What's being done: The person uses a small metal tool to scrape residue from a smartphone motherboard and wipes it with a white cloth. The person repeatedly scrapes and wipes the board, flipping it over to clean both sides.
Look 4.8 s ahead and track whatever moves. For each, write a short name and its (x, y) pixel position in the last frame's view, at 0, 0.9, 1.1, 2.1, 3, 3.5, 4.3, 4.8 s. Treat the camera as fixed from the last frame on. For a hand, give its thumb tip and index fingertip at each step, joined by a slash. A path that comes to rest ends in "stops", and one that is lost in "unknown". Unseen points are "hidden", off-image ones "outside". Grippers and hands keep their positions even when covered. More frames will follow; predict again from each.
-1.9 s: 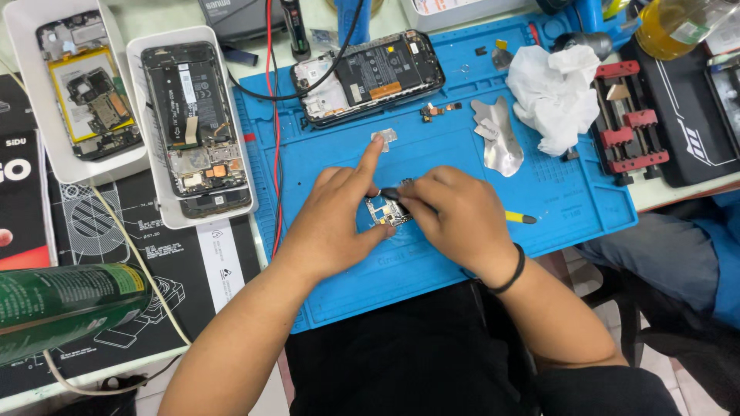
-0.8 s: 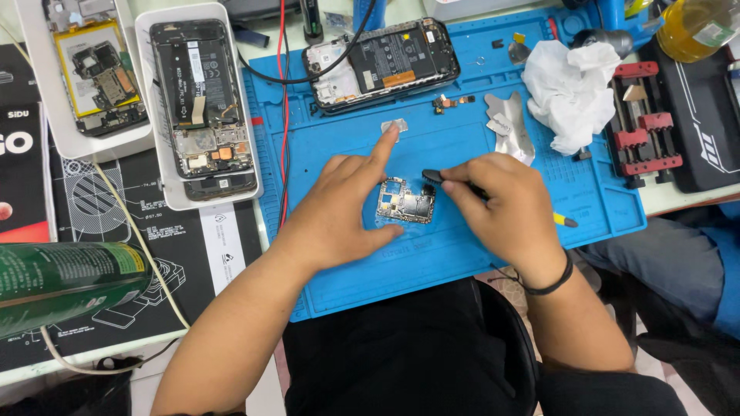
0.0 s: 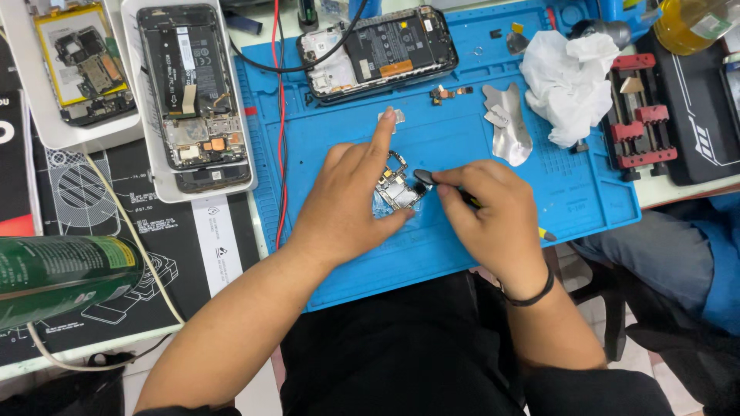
smartphone motherboard: (398, 186) (392, 155) (388, 154) (383, 151) (380, 148) (383, 151) (393, 153) (382, 151)
small brush with yellow and black handle: (478, 203) (515, 186) (606, 154) (645, 108) stops
crumpled white cloth: (568, 84) (568, 84) (568, 84) (443, 129) (408, 143) (406, 175) (407, 215) (396, 198)
left hand: (410, 218)/(390, 109) (393, 173)/(359, 84) (388, 172)/(358, 92) (389, 168)/(373, 102) (387, 162)/(363, 97) (390, 168)/(367, 99) (397, 173)/(374, 104) (390, 172)/(356, 99)
right hand: (442, 187)/(437, 173) (507, 190)/(482, 176) (597, 165)/(582, 158) (462, 155)/(451, 140) (403, 190)/(389, 177) (411, 201)/(397, 181) (421, 243)/(408, 235) (404, 224)/(389, 215)

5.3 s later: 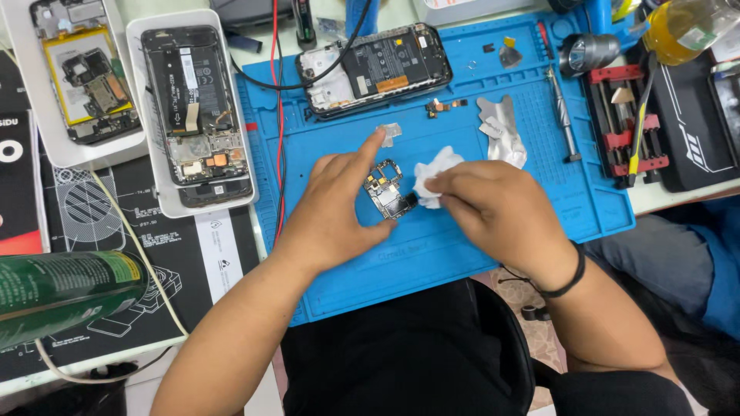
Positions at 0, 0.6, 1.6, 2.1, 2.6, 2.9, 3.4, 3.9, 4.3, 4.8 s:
smartphone motherboard: (388, 191) (366, 206) (392, 191) (395, 191) (405, 193) (431, 181) (425, 184) (414, 189) (396, 186) (417, 180)
crumpled white cloth: (436, 177) (379, 175) (411, 209) (545, 89) (545, 98) stops
left hand: (389, 228)/(380, 130) (388, 223)/(352, 110) (382, 198)/(382, 135) (382, 200)/(391, 139) (397, 210)/(399, 131) (412, 215)/(406, 140) (411, 218)/(405, 141) (418, 236)/(414, 149) (405, 209)/(399, 114) (416, 212)/(398, 138)
right hand: (444, 198)/(434, 187) (386, 202)/(368, 191) (412, 236)/(397, 220) (530, 150)/(538, 114) (431, 190)/(432, 182) (469, 179)/(465, 171) (463, 186)/(460, 155) (429, 198)/(424, 170) (436, 185)/(419, 160) (457, 193)/(458, 154)

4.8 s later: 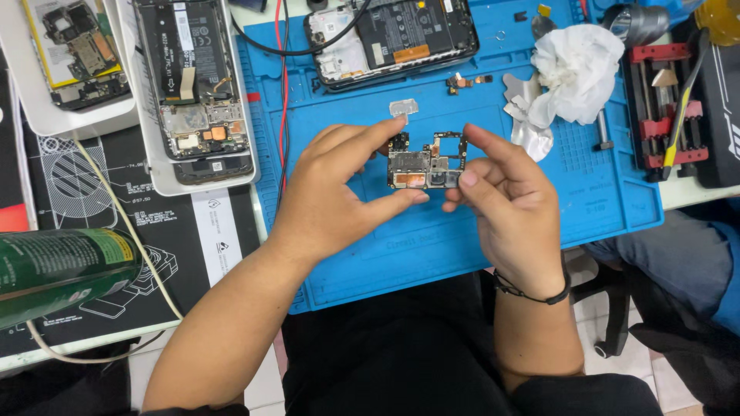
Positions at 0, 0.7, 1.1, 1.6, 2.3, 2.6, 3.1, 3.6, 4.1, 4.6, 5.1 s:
smartphone motherboard: (425, 163) (436, 172) (432, 175) (435, 172) (433, 173) (434, 173) (436, 176) (436, 177) (439, 189) (412, 211) (430, 188)
left hand: (422, 200)/(406, 116) (426, 203)/(413, 135) (425, 214)/(409, 135) (425, 211)/(415, 135) (424, 213)/(414, 136) (425, 212)/(411, 131) (424, 213)/(413, 140) (424, 213)/(413, 140) (425, 221)/(414, 149) (417, 248)/(423, 197) (403, 192)/(421, 153)
right hand: (468, 179)/(471, 135) (475, 195)/(485, 146) (472, 193)/(477, 143) (474, 193)/(481, 142) (469, 198)/(479, 142) (469, 200)/(481, 142) (470, 205)/(485, 146) (469, 204)/(483, 146) (468, 219)/(481, 148) (398, 241)/(414, 173) (412, 216)/(434, 147)

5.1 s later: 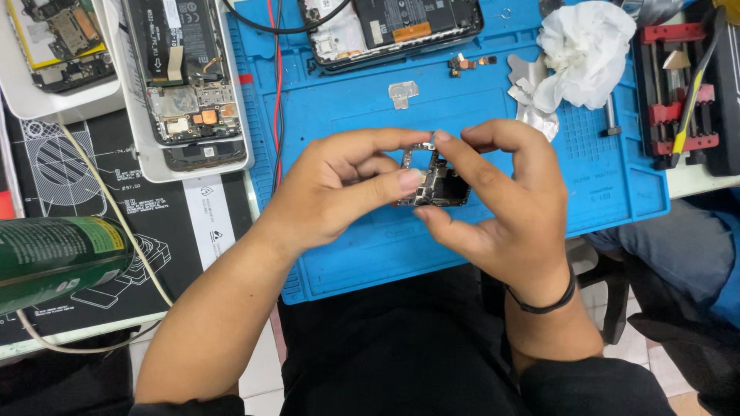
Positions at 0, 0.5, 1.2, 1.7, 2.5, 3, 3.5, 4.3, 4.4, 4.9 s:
smartphone motherboard: (434, 178) (440, 179) (441, 181) (441, 182) (424, 189) (406, 178) (408, 173) (419, 171) stops
left hand: (405, 181)/(424, 138) (403, 176)/(423, 141) (401, 174)/(423, 140) (402, 173)/(423, 142) (404, 165)/(401, 117) (398, 215)/(416, 142) (397, 212)/(425, 119) (408, 217)/(411, 110) (410, 214)/(413, 114) (413, 211)/(424, 116)
right hand: (413, 207)/(439, 134) (427, 215)/(481, 127) (428, 225)/(479, 132) (427, 225)/(477, 132) (424, 226)/(440, 145) (446, 200)/(445, 137) (444, 184)/(443, 155) (453, 188)/(461, 149) (456, 184)/(462, 151) (456, 179)/(459, 155)

